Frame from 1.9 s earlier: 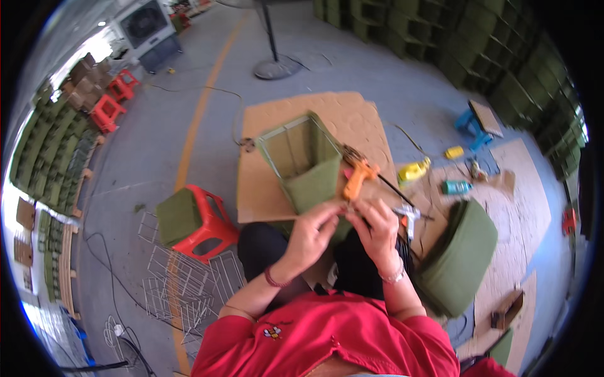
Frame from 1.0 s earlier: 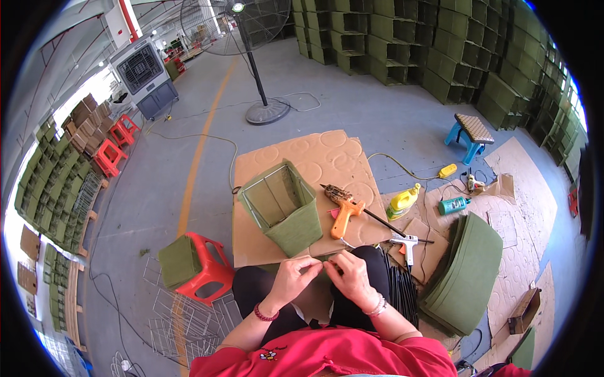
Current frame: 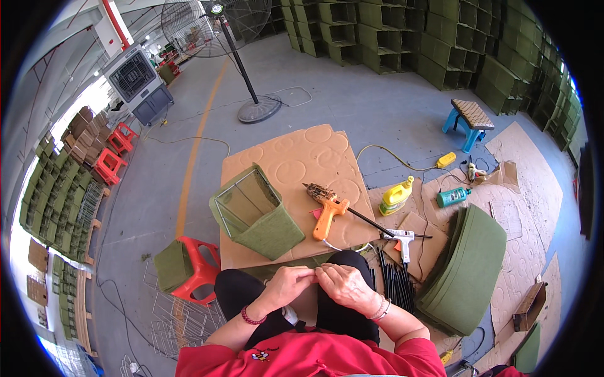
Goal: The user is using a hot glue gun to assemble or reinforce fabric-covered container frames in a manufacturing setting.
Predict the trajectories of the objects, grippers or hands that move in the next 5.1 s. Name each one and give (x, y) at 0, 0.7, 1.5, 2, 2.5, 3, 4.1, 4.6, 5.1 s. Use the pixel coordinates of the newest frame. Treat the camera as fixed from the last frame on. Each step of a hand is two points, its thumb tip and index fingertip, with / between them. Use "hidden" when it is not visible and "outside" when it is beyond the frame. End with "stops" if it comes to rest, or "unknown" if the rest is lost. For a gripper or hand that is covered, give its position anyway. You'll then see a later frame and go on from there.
left hand: (313, 280)/(315, 276) (328, 279)/(328, 275) (332, 267)/(336, 262) (342, 284)/(345, 280) (360, 287)/(356, 283) (345, 275)/(341, 273) (387, 261)/(390, 260) (399, 266)/(392, 270) (396, 257)/(395, 256)
right hand: (321, 281)/(321, 271) (337, 277)/(344, 280) (338, 277)/(339, 271) (348, 289)/(350, 287) (368, 288)/(368, 286) (361, 293)/(360, 275) (419, 289)/(413, 292) (426, 246)/(421, 252) (404, 182)/(402, 191)

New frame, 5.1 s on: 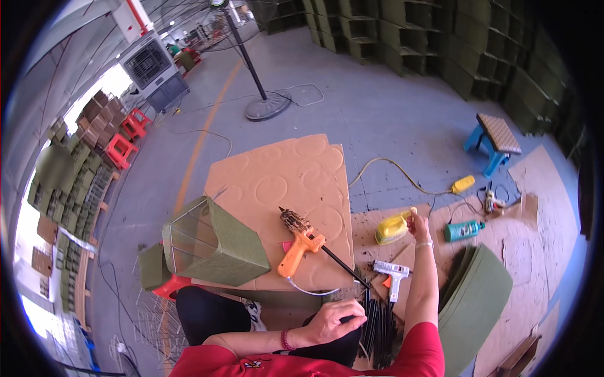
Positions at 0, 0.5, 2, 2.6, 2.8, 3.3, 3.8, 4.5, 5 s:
left hand: (362, 320)/(361, 318) (378, 310)/(376, 308) (434, 326)/(455, 279) (335, 332)/(349, 286) (286, 331)/(281, 296) (270, 317)/(275, 299) (272, 313)/(280, 302) (271, 317)/(283, 307) (269, 319)/(284, 310)
right hand: (412, 208)/(408, 217) (418, 211)/(415, 221) (455, 308)/(468, 261) (355, 329)/(341, 269) (320, 331)/(287, 269) (283, 305)/(279, 287) (276, 297)/(276, 290) (284, 298)/(285, 293) (284, 302)/(285, 295)

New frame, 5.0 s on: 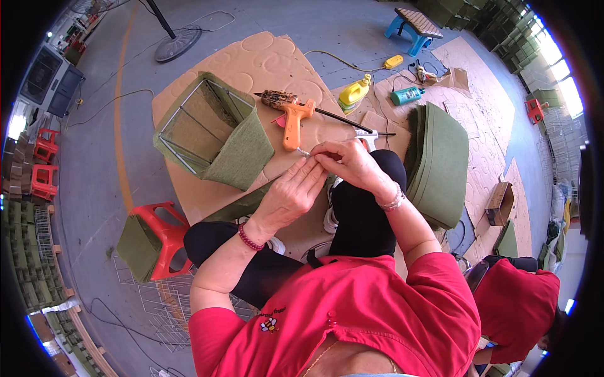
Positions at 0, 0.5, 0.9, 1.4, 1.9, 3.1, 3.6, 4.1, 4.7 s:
left hand: (310, 190)/(323, 169) (312, 186)/(322, 164) (314, 185)/(317, 147) (309, 183)/(310, 145) (311, 185)/(304, 143) (323, 194)/(311, 149) (322, 189)/(309, 144) (323, 190)/(310, 147) (325, 191)/(315, 149)

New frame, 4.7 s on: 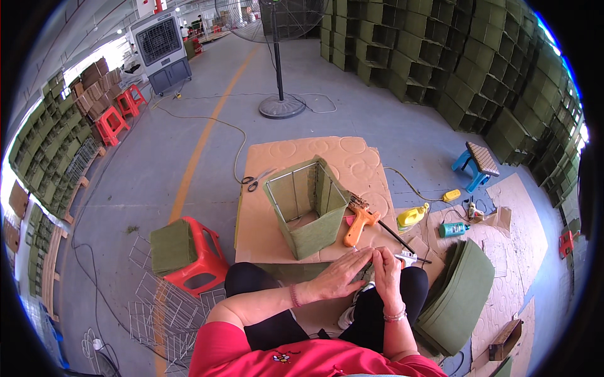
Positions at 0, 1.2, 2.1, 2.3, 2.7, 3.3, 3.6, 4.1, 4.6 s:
left hand: (364, 284)/(371, 249) (364, 283)/(374, 244) (365, 283)/(378, 255) (365, 281)/(374, 246) (365, 280)/(372, 238) (354, 274)/(359, 240) (359, 278)/(364, 244) (364, 276)/(369, 246) (360, 263)/(364, 251)
right hand: (376, 251)/(373, 254) (378, 253)/(376, 248) (383, 256)/(383, 259) (383, 250)/(381, 250) (376, 248)/(372, 245) (363, 247)/(362, 246) (366, 247)/(365, 250) (354, 260)/(351, 258) (361, 260)/(357, 264)

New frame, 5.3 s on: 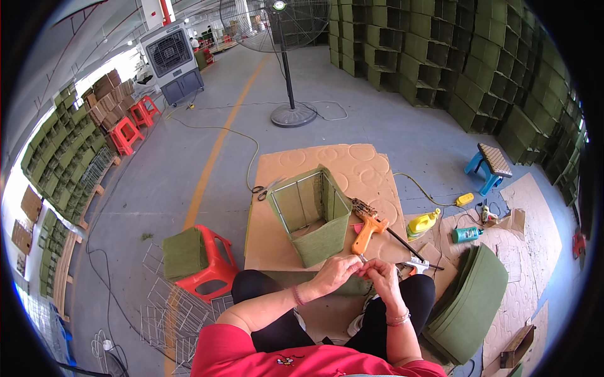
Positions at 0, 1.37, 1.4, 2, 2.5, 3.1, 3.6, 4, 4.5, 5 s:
left hand: (360, 267)/(359, 266) (362, 272)/(367, 258) (362, 273)/(367, 258) (358, 279)/(370, 266) (357, 286)/(371, 268) (357, 286)/(357, 276) (360, 266)/(356, 261) (362, 266)/(358, 261) (363, 269)/(361, 262) (361, 265)/(360, 253)
right hand: (369, 270)/(364, 274) (363, 275)/(364, 268) (363, 275)/(363, 268) (368, 274)/(359, 277) (354, 283)/(352, 282) (356, 284)/(351, 285) (364, 267)/(358, 265) stops

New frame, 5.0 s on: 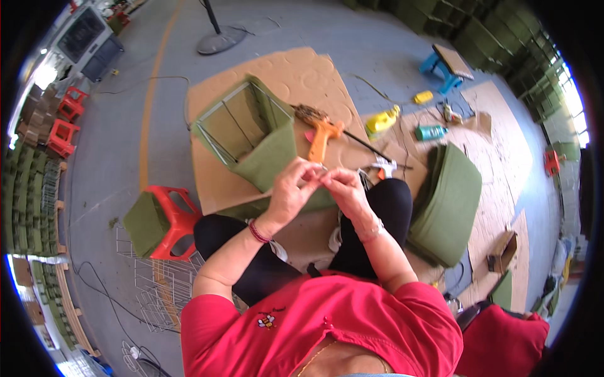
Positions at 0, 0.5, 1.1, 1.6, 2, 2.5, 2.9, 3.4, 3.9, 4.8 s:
left hand: (323, 181)/(319, 167) (320, 184)/(322, 173) (317, 191)/(328, 179) (314, 190)/(326, 176) (314, 191)/(325, 176) (315, 189)/(329, 173) (315, 188)/(325, 174) (316, 184)/(320, 166) (317, 183)/(319, 169) (314, 179)/(318, 168)
right hand: (326, 181)/(322, 182) (328, 189)/(327, 186) (321, 190)/(316, 186) (320, 190)/(315, 189) (321, 192)/(315, 189) (320, 191)/(315, 189) (320, 191)/(314, 188) (325, 189)/(323, 186) (327, 185)/(322, 179) (315, 192)/(311, 181)

